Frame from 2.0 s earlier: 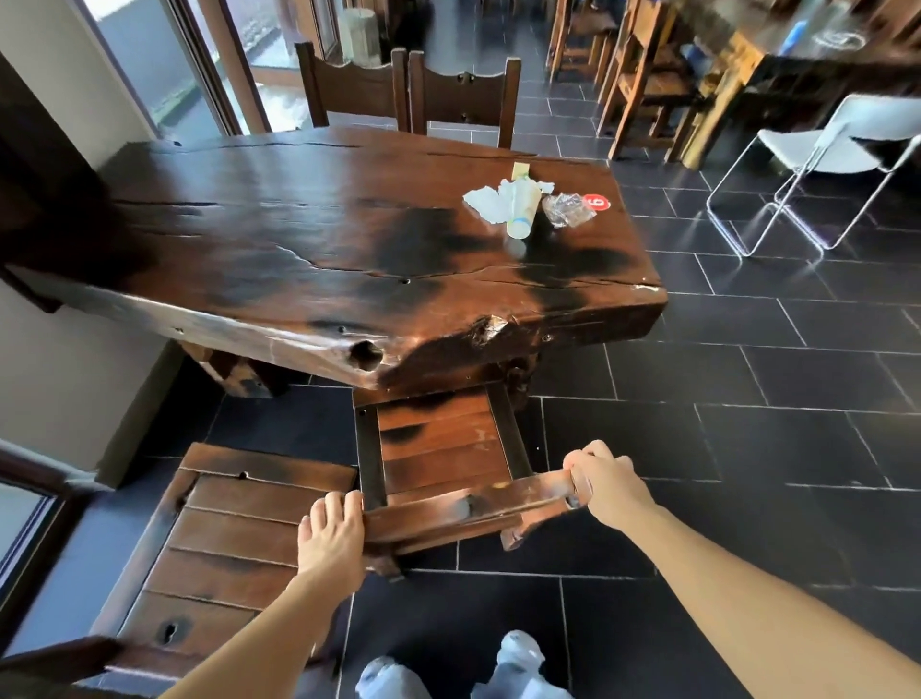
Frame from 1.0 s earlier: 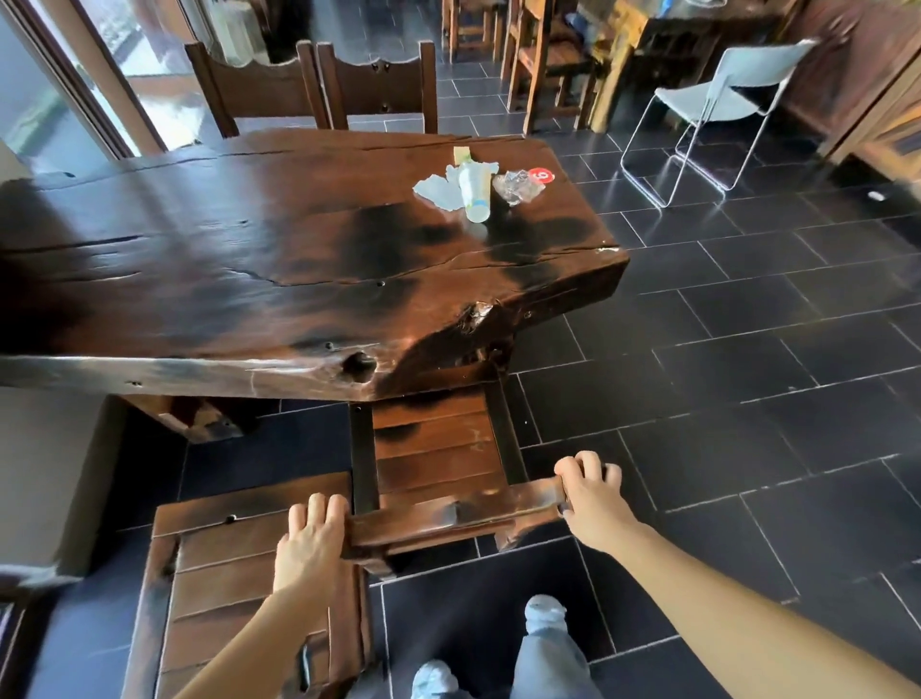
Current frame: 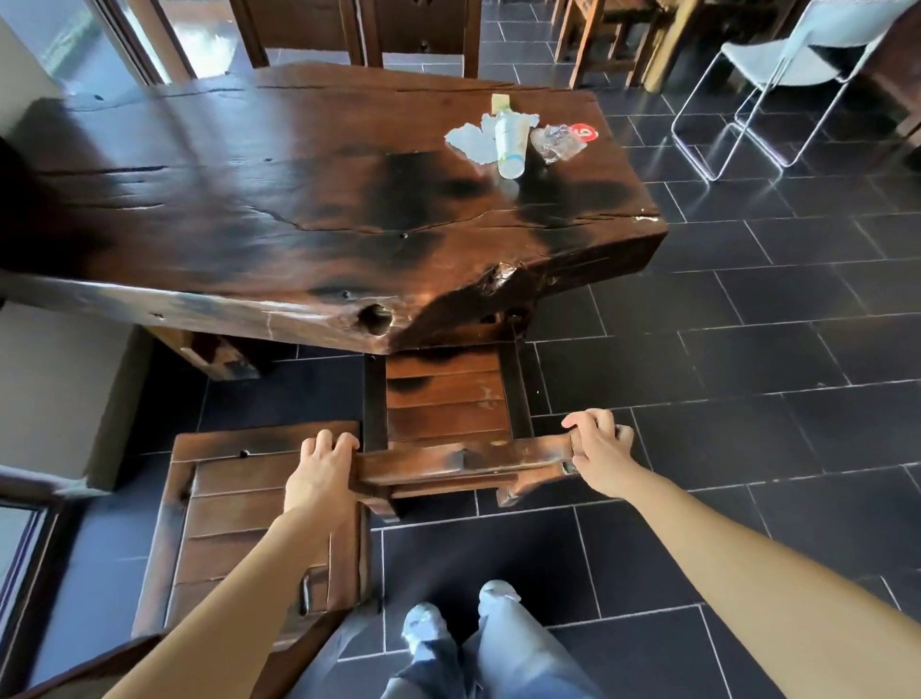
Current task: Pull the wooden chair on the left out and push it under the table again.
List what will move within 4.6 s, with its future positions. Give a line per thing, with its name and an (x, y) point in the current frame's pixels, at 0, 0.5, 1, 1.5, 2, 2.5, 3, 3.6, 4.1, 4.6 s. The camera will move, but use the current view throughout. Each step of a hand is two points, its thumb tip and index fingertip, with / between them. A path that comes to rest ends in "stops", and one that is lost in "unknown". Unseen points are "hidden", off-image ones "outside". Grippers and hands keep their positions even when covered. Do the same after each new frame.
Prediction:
wooden chair with dark-edged seat: (452, 429) (455, 434) (462, 423) (469, 418) (494, 411) stops
wooden chair with brown slatted seat: (237, 555) (237, 555) (237, 555) (237, 555) (172, 620) (145, 652) (149, 608) (165, 484) (175, 444) (183, 438)
left hand: (340, 485)/(352, 441) (380, 495)/(363, 439) (342, 605)/(313, 543) (125, 638)/(107, 568) outside outside outside outside (9, 522)/(25, 459) (31, 511)/(31, 463)
right hand: (582, 451)/(565, 421) (587, 452)/(573, 420) (594, 444)/(582, 432) (548, 463)/(553, 443) (227, 691)/(238, 673) outside/(230, 689) outside/(254, 636) (257, 613)/(260, 535) (249, 483)/(254, 436) (262, 477)/(261, 430)

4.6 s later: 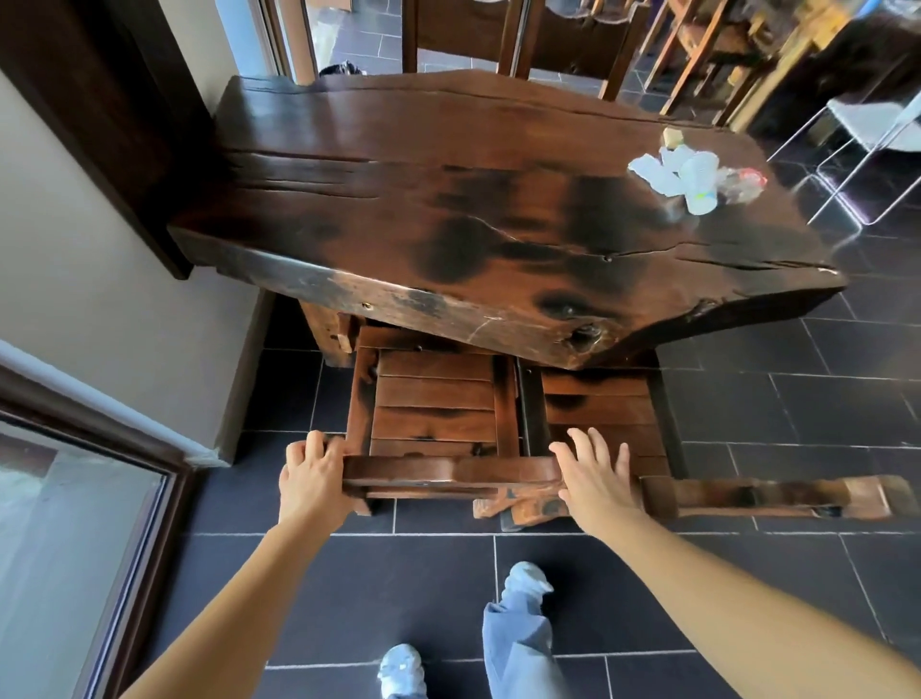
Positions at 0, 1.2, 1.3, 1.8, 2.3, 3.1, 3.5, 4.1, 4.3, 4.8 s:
wooden chair with brown slatted seat: (435, 432) (450, 437) (444, 437) (440, 448) (435, 463) (437, 474) (436, 463) (440, 460) (439, 464) (459, 458)
left hand: (354, 493)/(346, 445) (362, 494)/(361, 451) (358, 498)/(356, 454) (325, 500)/(341, 458) (315, 538)/(332, 491) (320, 534)/(335, 496) (318, 527)/(335, 492) (334, 525)/(347, 484) (334, 528)/(344, 486) (394, 495)/(380, 469)
right hand: (563, 484)/(554, 438) (595, 472)/(563, 442) (591, 484)/(560, 449) (575, 519)/(554, 478) (575, 523)/(552, 479) (565, 547)/(555, 495) (567, 530)/(553, 482) (577, 519)/(563, 473) (562, 512)/(562, 474) (580, 560)/(563, 531)

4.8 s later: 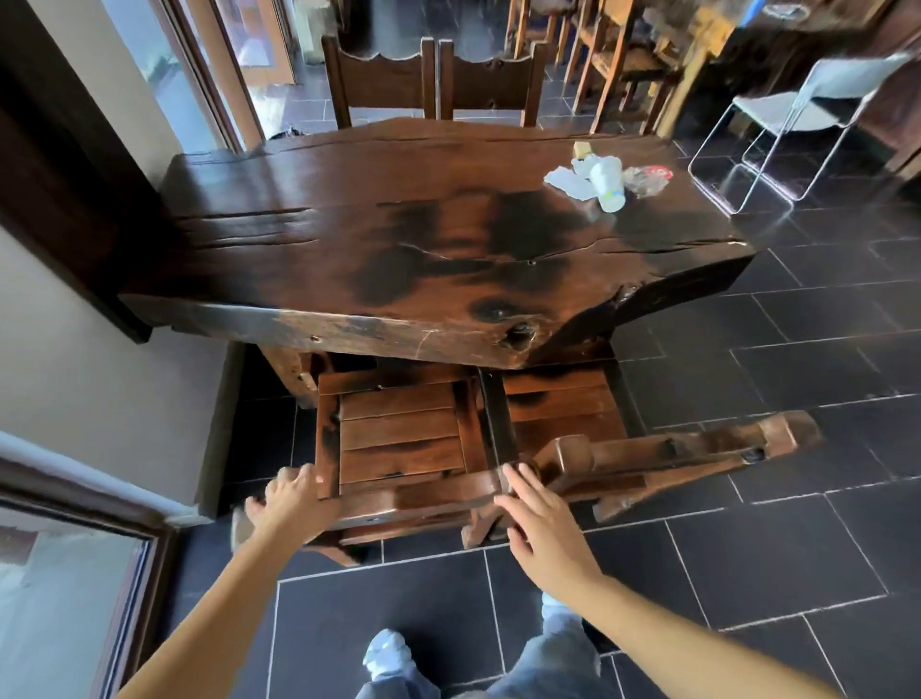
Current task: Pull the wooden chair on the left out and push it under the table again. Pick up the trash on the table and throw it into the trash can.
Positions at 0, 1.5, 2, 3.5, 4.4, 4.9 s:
wooden chair with dark-edged seat: (583, 428) (599, 447) (592, 450) (578, 439) (581, 428) (561, 421)
wooden chair with brown slatted seat: (400, 458) (475, 448) (475, 448) (475, 448) (399, 464) (390, 443)
left hand: (332, 497)/(321, 477) (573, 493)/(554, 449) (569, 497)/(555, 459) (563, 483)/(552, 446) (444, 526)/(445, 480) (474, 467)/(466, 422)
right hand: (512, 529)/(494, 506) (776, 460)/(754, 436) (766, 465)/(754, 439) (740, 463)/(719, 431) (532, 496)/(518, 441) (537, 481)/(530, 433)

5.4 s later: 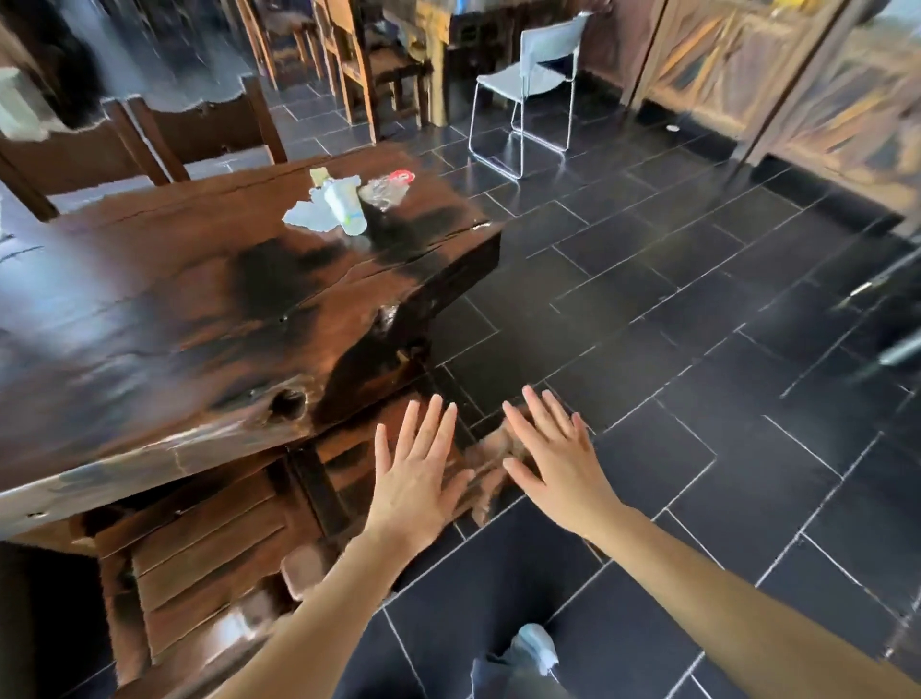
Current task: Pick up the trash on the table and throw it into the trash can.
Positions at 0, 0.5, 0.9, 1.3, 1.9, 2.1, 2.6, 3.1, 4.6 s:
clear plastic wrapper: (383, 192) (383, 192) (383, 192) (383, 192) (383, 192) (383, 192) (383, 192) (383, 192) (402, 178)
left hand: (469, 462)/(449, 400) (638, 359)/(616, 299) (615, 254)/(605, 203) (641, 168)/(630, 133) (559, 114)/(541, 81) (514, 96)/(487, 79) (422, 95)/(388, 102) (413, 149)/(400, 167) (390, 184)/(389, 186)
right hand: (506, 454)/(507, 401) (695, 391)/(705, 342) (701, 259)/(695, 227) (696, 175)/(687, 153) (588, 103)/(574, 81) (535, 87)/(516, 73) (420, 87)/(398, 84) (365, 127)/(347, 134) (374, 172)/(371, 179)

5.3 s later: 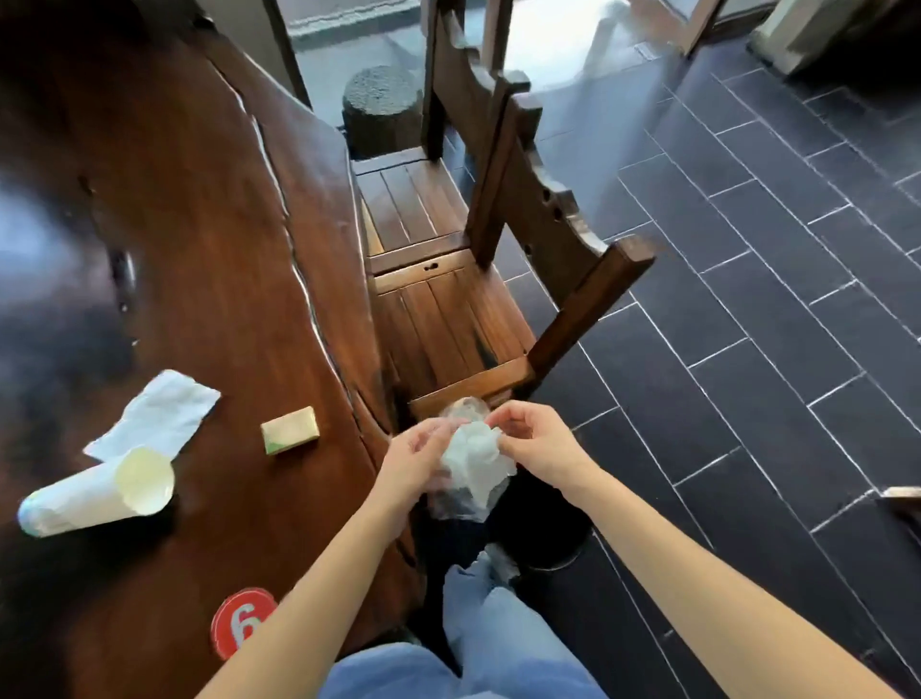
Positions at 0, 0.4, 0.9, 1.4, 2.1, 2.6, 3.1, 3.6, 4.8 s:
clear plastic wrapper: (463, 490) (609, 494) (576, 507) (573, 520) (587, 502) hidden hidden hidden hidden
crumpled white tissue: (476, 455) (599, 499) (571, 527) (566, 526) (584, 509) hidden hidden hidden hidden
flat white napkin: (158, 414) (158, 414) (158, 414) (158, 414) (158, 414) (158, 414) (158, 414) (175, 398) (348, 408)
small tan and green box: (289, 429) (289, 429) (289, 429) (289, 429) (289, 429) (289, 429) (289, 429) (295, 426) (344, 438)
left hand: (459, 420)/(471, 421) (616, 489)/(617, 477) (574, 508)/(564, 523) (576, 515)/(557, 512) (571, 514)/(552, 486) (571, 481)/(570, 437) (301, 446)/(284, 396) (194, 421)/(187, 396) (282, 407)/(296, 409)
right hand: (488, 439)/(481, 432) (610, 493)/(626, 463) (576, 530)/(580, 517) (575, 539)/(578, 535) (587, 542)/(603, 534) (559, 489)/(574, 458) (321, 436)/(329, 392) (291, 439)/(294, 406) (341, 438)/(342, 391)

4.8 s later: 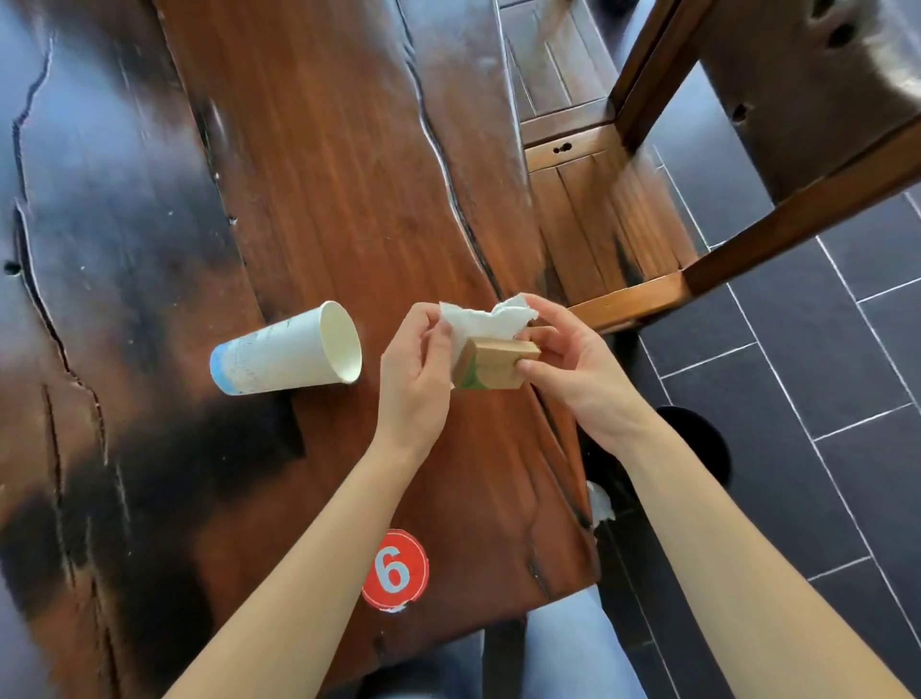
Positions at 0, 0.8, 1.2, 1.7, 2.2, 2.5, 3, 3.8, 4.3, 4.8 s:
flat white napkin: (482, 324) (642, 470) (644, 497) (638, 455) (638, 455) (638, 455) (638, 455) (638, 455) hidden hidden
small tan and green box: (497, 363) (692, 437) (701, 477) (682, 456) (682, 456) hidden hidden hidden hidden hidden
white paper cup with blue base: (286, 352) (286, 352) (286, 352) (286, 352) (286, 352) (286, 352) (286, 352) (333, 447) (530, 356) (730, 427)
left hand: (448, 320)/(464, 324) (757, 429)/(751, 403) (777, 474)/(777, 455) (751, 465)/(707, 438) (762, 456)/(738, 424) (734, 419)/(714, 367) (429, 302)/(419, 260) (264, 424)/(265, 412) (475, 358)/(476, 346) (735, 426)/(711, 409)
right hand: (515, 367)/(513, 301) (763, 438)/(736, 423) (792, 487)/(800, 476) (783, 495)/(778, 498) (776, 473)/(764, 466) (760, 422)/(744, 405) (514, 333)/(500, 321) (378, 418)/(376, 416) (607, 371)/(624, 354) (804, 471)/(807, 454)

